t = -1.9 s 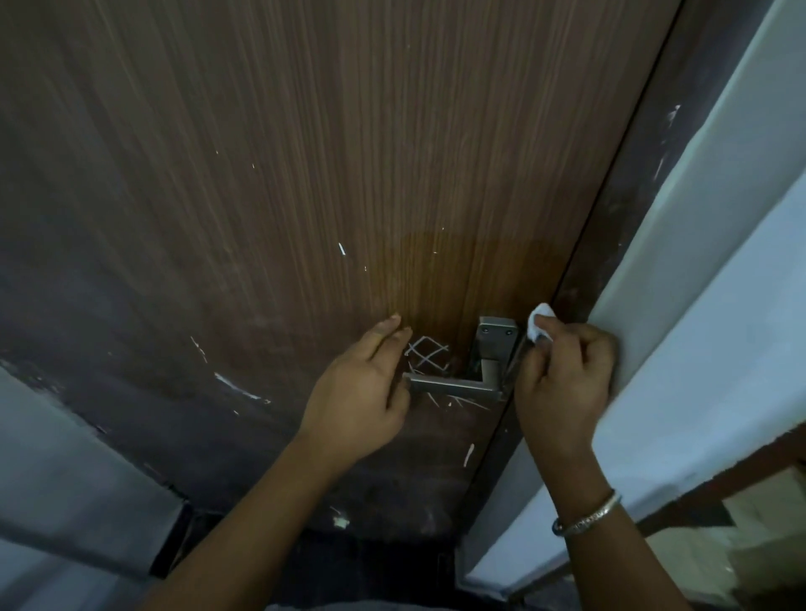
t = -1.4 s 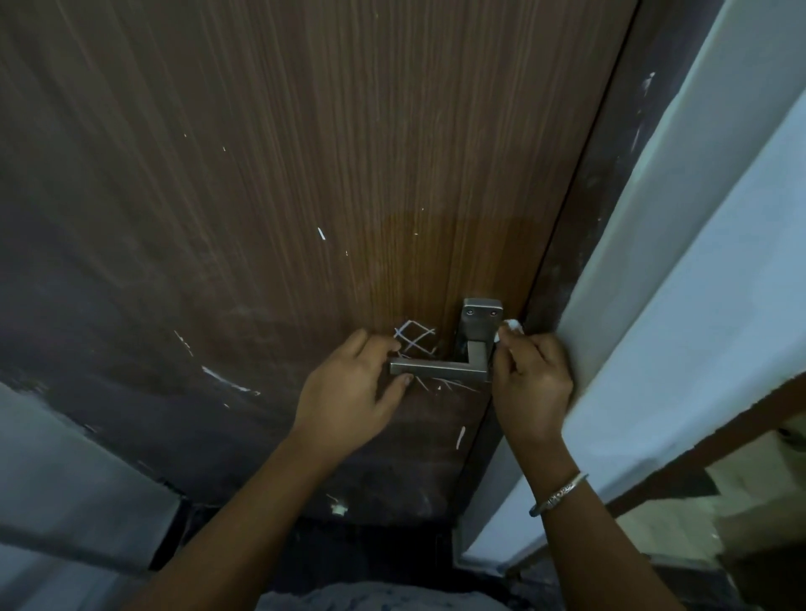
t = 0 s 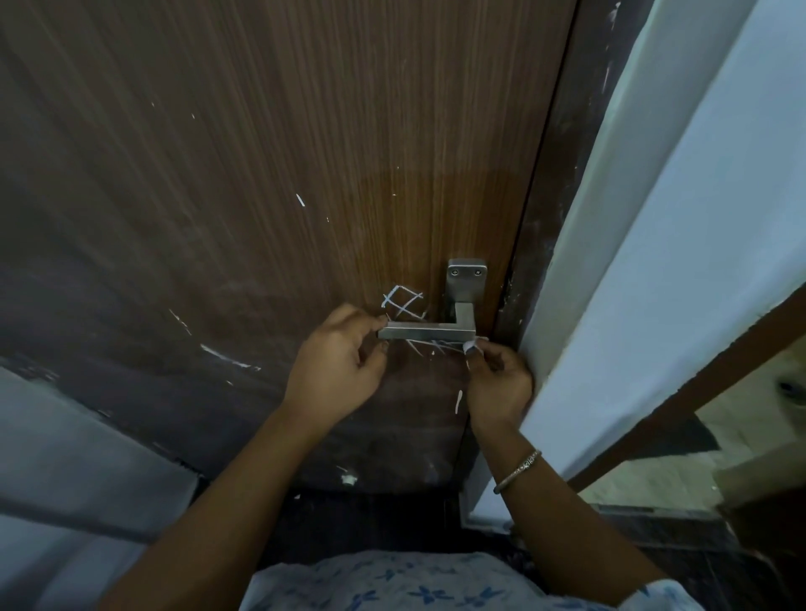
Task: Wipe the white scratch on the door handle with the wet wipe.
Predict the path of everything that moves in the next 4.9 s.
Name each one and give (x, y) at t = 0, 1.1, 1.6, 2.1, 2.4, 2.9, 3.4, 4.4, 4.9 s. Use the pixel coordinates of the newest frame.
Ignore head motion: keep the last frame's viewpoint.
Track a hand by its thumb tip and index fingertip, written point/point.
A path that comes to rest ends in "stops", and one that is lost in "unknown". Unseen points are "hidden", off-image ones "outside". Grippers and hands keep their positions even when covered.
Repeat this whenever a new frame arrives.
white wet wipe: (472, 345) (442, 352) (432, 352) (422, 355) (410, 351) (399, 346) (382, 343) (375, 325) (381, 315)
left hand: (383, 345)/(388, 320) (382, 348)/(387, 318) (380, 350)/(387, 317) (380, 351)/(386, 316) (366, 361)/(383, 311) (370, 383)/(370, 353) (372, 386)/(374, 367) (379, 339)/(376, 324) (393, 307)/(384, 324)
right hand: (471, 345)/(472, 340) (446, 347)/(451, 341) (435, 346)/(436, 342) (427, 360)/(422, 351) (411, 349)/(416, 340) (401, 341)/(411, 329) (384, 343)/(390, 335) (382, 330)/(389, 323) (404, 358)/(403, 366)

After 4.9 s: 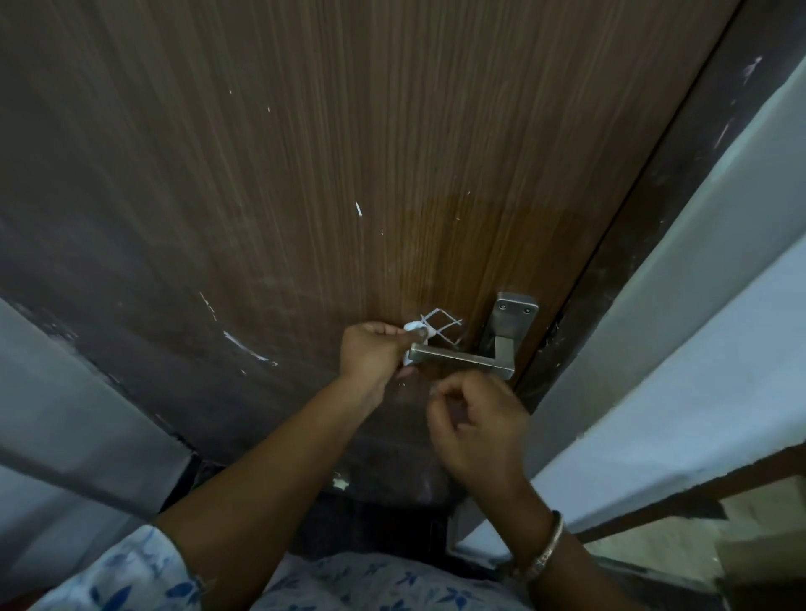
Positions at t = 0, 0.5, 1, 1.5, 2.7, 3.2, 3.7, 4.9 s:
white wet wipe: (414, 335) (430, 320) (448, 328) (466, 337) (438, 331) (416, 305) (400, 247) (595, 296)
left hand: (429, 329)/(416, 344) (436, 313)/(428, 324) (449, 319)/(443, 323) (445, 325)/(468, 349) (379, 306)/(443, 337) (362, 272)/(424, 307) (376, 244)/(412, 263) (421, 311)/(428, 308)
right hand: (437, 388)/(434, 396) (474, 353)/(473, 359) (472, 354)/(471, 360) (470, 358)/(473, 360) (474, 365)/(471, 358) (456, 345)/(458, 330) (404, 282)/(397, 249) (538, 343)/(579, 294)

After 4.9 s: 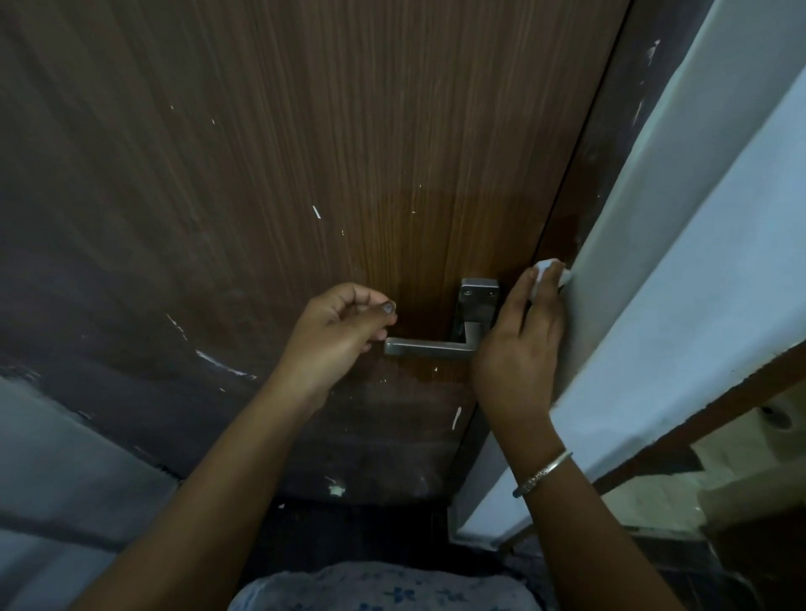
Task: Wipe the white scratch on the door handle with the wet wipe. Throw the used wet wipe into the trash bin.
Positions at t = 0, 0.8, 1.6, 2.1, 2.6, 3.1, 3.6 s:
white wet wipe: (550, 272) (409, 367) (342, 381) (368, 224) (407, 350) (543, 598) outside
left hand: (389, 305)/(395, 301) (379, 349)/(388, 340) (351, 356)/(358, 330) (353, 241)/(341, 209) (399, 364)/(406, 349) outside/(535, 588) outside
right hand: (504, 323)/(535, 272) (400, 375)/(403, 366) (336, 378)/(331, 358) (381, 233)/(383, 213) (421, 357)/(416, 343) outside outside

